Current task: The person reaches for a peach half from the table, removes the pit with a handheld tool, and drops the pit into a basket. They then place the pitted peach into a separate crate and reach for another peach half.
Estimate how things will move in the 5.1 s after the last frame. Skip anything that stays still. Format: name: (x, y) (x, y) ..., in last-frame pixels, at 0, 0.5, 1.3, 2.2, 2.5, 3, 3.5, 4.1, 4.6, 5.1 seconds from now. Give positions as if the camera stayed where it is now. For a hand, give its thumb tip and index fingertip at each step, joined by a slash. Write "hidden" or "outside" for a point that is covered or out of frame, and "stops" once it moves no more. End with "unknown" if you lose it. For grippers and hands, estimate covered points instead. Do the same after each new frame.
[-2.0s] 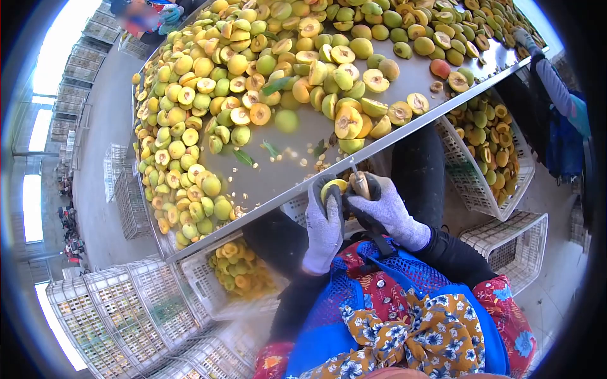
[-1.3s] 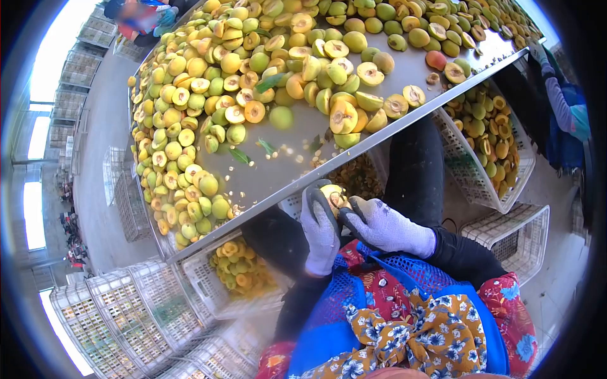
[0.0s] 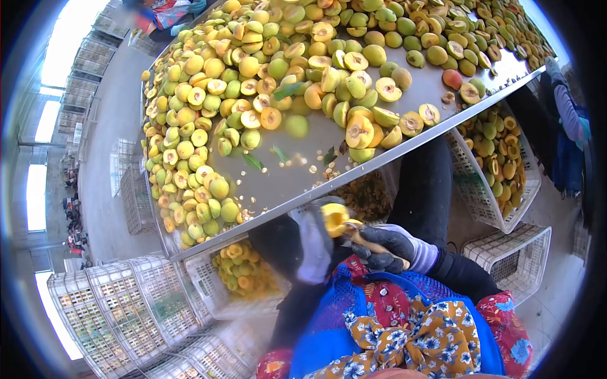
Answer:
wooden-handled pitting tool: (372, 244) (375, 230) (361, 206) (375, 237) (377, 238) (380, 240) (373, 247) (365, 228) (344, 207) (346, 222)
green peach half: (297, 126) (297, 126) (338, 193) (348, 202) (354, 206) (360, 217) (351, 224) hidden hidden hidden
small green peach half: (250, 139) (250, 139) (250, 139) (250, 139) (250, 139) (250, 139) (250, 139) (249, 139) (307, 190) (334, 207)
left hand: (312, 205)/(331, 200) (296, 140)/(282, 125) (305, 177)/(337, 176) (336, 201)/(336, 186) (342, 202)/(347, 191) (349, 214)/(358, 202) (339, 219)/(353, 210) (258, 146)/(244, 133) (287, 181)/(308, 177) (317, 204)/(327, 194)
right hand: (366, 224)/(354, 241) (366, 214)/(358, 228) (361, 222)/(369, 212) (364, 210)/(357, 237) (367, 212)/(360, 240) (370, 221)/(374, 244) (361, 229)/(355, 251) (357, 213)/(346, 229) (348, 219)/(353, 210) (345, 235)/(352, 224)

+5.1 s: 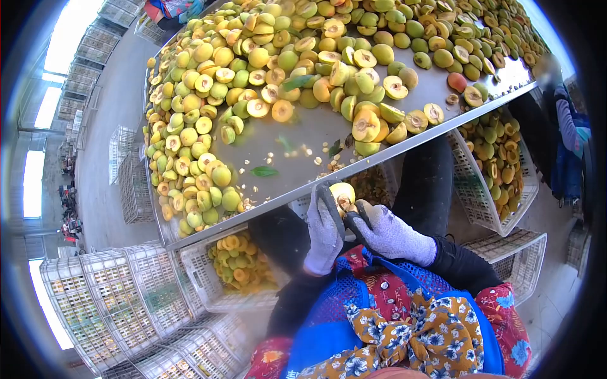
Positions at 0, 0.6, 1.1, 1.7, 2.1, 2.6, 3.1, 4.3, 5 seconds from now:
wooden-handled pitting tool: (352, 211) (384, 229) (390, 233) (382, 234) (380, 236) (380, 240) (380, 236) (383, 222) (410, 176)
small green peach half: (341, 195) (362, 196) (369, 199) (365, 202) (362, 203) (363, 207) (363, 205) (271, 232) hidden
large orange-yellow peach half: (366, 126) (366, 126) (366, 126) (366, 126) (366, 126) (366, 126) (366, 126) (366, 126) (378, 129)
left hand: (325, 192)/(334, 183) (345, 190)/(354, 187) (357, 196)/(358, 188) (358, 197)/(359, 191) (360, 202)/(357, 190) (366, 208)/(358, 194) (360, 205)/(362, 191) (271, 228)/(262, 218) (386, 135)/(364, 122)
right hand: (350, 224)/(357, 213) (373, 207)/(371, 236) (375, 212)/(375, 237) (369, 213)/(357, 231) (369, 213)/(360, 231) (367, 218)/(363, 236) (368, 217)/(365, 236) (373, 205)/(364, 218) (401, 187)/(406, 180)

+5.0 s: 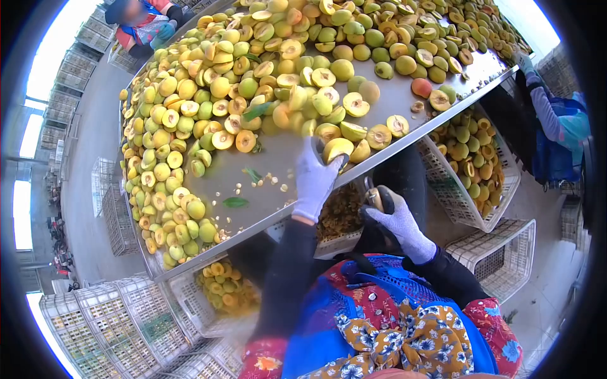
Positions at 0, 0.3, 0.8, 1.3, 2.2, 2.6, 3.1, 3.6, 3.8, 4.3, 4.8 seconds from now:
wooden-handled pitting tool: (373, 196) (361, 180) (348, 211) (335, 226) (358, 251) (356, 251) (356, 252) (355, 253) (360, 241) (369, 243) (334, 224)
large orange-yellow peach half: (338, 152) (328, 191) (312, 208) (319, 221) (333, 228) (336, 227) (338, 227) (335, 225) (261, 251) hidden hidden
pale green peach half: (330, 170) (330, 170) (330, 170) (330, 170) (330, 170) (330, 170) (330, 170) (330, 170) (330, 170) (331, 167) (315, 213)
left hand: (346, 157)/(322, 147) (336, 196)/(323, 178) (312, 207)/(304, 189) (304, 217)/(310, 203) (326, 228)/(330, 211) (326, 223)/(331, 213) (326, 222)/(332, 215) (318, 220)/(325, 209) (243, 248)/(242, 240) (327, 166)/(317, 154) (295, 199)/(309, 196)
right hand: (365, 209)/(370, 201) (349, 194)/(360, 176) (342, 232)/(352, 215) (336, 241)/(349, 229) (346, 233)/(350, 255) (347, 233)/(349, 255) (344, 234)/(345, 257) (350, 233)/(350, 255) (355, 223)/(352, 246) (360, 224)/(356, 243) (334, 237)/(343, 227)

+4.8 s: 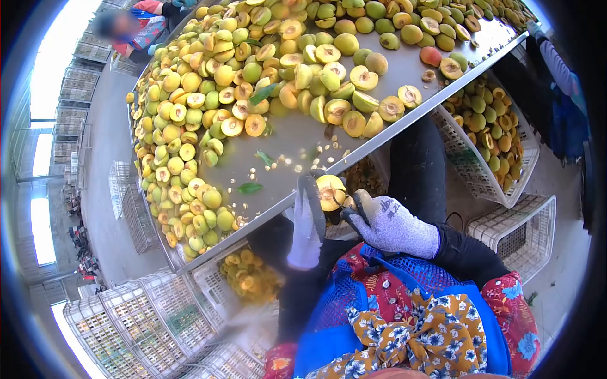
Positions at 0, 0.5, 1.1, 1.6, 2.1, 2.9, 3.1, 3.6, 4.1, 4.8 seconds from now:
wooden-handled pitting tool: (349, 203) (348, 219) (375, 228) (350, 230) (346, 195) (408, 29) (388, 5) (350, 15) outside (305, 2)
pale green peach half: (329, 192) (330, 202) (349, 206) (310, 206) hidden hidden hidden hidden hidden hidden
heap of peach halves: (265, 61) (265, 61) (265, 61) (265, 61) (265, 61) (267, 54) (275, 65) (283, 76) (276, 78) (290, 93)
left hand: (307, 179)/(322, 175) (318, 202)/(321, 185) (333, 194)/(349, 192) (309, 206)/(291, 196) (204, 237)/(185, 237) (244, 154)/(240, 141) (205, 121)/(196, 111) (250, 91)/(239, 89) (220, 35)/(212, 31) (257, 47)/(243, 34)
right hand: (350, 216)/(359, 205) (339, 226)/(342, 229) (362, 209)/(362, 233) (338, 220)/(337, 239) (348, 219)/(336, 187) (399, 36)/(403, 26) (380, 12)/(384, 2) (343, 23)/(346, 16) outside (300, 10)/(300, 3)

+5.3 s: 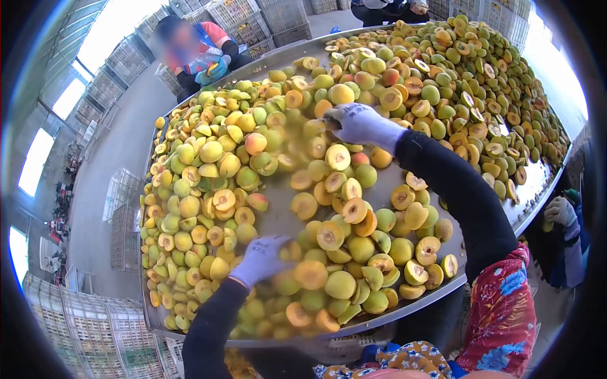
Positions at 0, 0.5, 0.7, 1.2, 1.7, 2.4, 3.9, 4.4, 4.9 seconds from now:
wooden-handled pitting tool: (332, 122) (358, 198) (371, 244) (393, 368) outside outside outside outside (352, 377)
heap of peach halves: (332, 242) (316, 260) (312, 267) stops
yellow peach half: hidden hidden hidden (233, 329) outside (326, 376) outside hidden hidden
orange-fleshed peach half: (299, 315) (299, 315) (299, 315) (299, 315) (299, 315) (299, 315) (299, 315) (300, 308) (298, 346)
left hand: (295, 264)/(287, 241) (296, 261)/(288, 237) (292, 257)/(280, 240) (247, 341)/(226, 308) outside (303, 374)/(320, 362) outside/(251, 374) (312, 323)/(295, 309) (305, 354)/(292, 344)
right hand: (334, 128)/(332, 123) (298, 185)/(296, 180) (301, 217)/(300, 210) (378, 373)/(385, 358) outside outside (369, 374)/outside (364, 377)/outside outside/(358, 378)

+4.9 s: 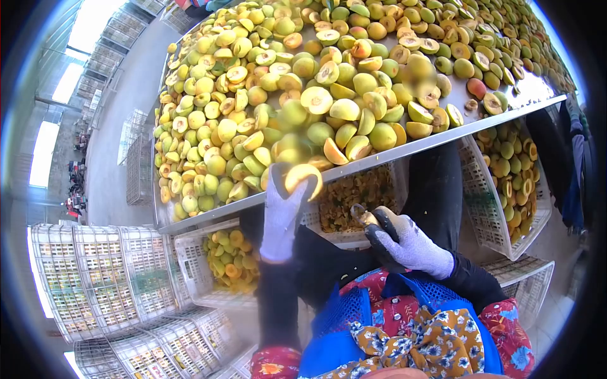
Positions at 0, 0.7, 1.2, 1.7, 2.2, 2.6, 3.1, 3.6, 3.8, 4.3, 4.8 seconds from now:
wooden-handled pitting tool: (365, 217) (357, 226) (363, 226) (365, 230) (374, 227) (368, 232) (380, 249) (386, 234) (388, 231) (377, 240) (354, 230)
orange-fleshed peach half: (303, 180) (347, 216) (353, 218) (353, 219) (358, 220) (357, 224) (359, 219) (345, 231) (240, 248) hidden hidden
golden peach half: (271, 178) (271, 178) (271, 178) (271, 178) (271, 178) (271, 178) (271, 178) (271, 178) (271, 178) (257, 173) (311, 211)
left hand: (309, 177)/(295, 168) (329, 204)/(343, 201) (333, 206)/(352, 204) (339, 213)/(350, 205) (336, 208)/(355, 202) (343, 220)/(359, 206) (349, 213)/(362, 206) (329, 219)/(341, 213) (248, 244)/(233, 242) (273, 181)/(262, 163) (297, 201)/(309, 195)
right hand: (369, 234)/(373, 224) (360, 245)/(369, 231) (366, 243)/(374, 232) (366, 240)/(368, 247) (373, 243)/(381, 235) (366, 248)/(371, 242) (375, 230)/(370, 252) (384, 216)/(378, 240) (386, 215)/(375, 236) (373, 227)/(366, 248) (355, 246)/(359, 231)

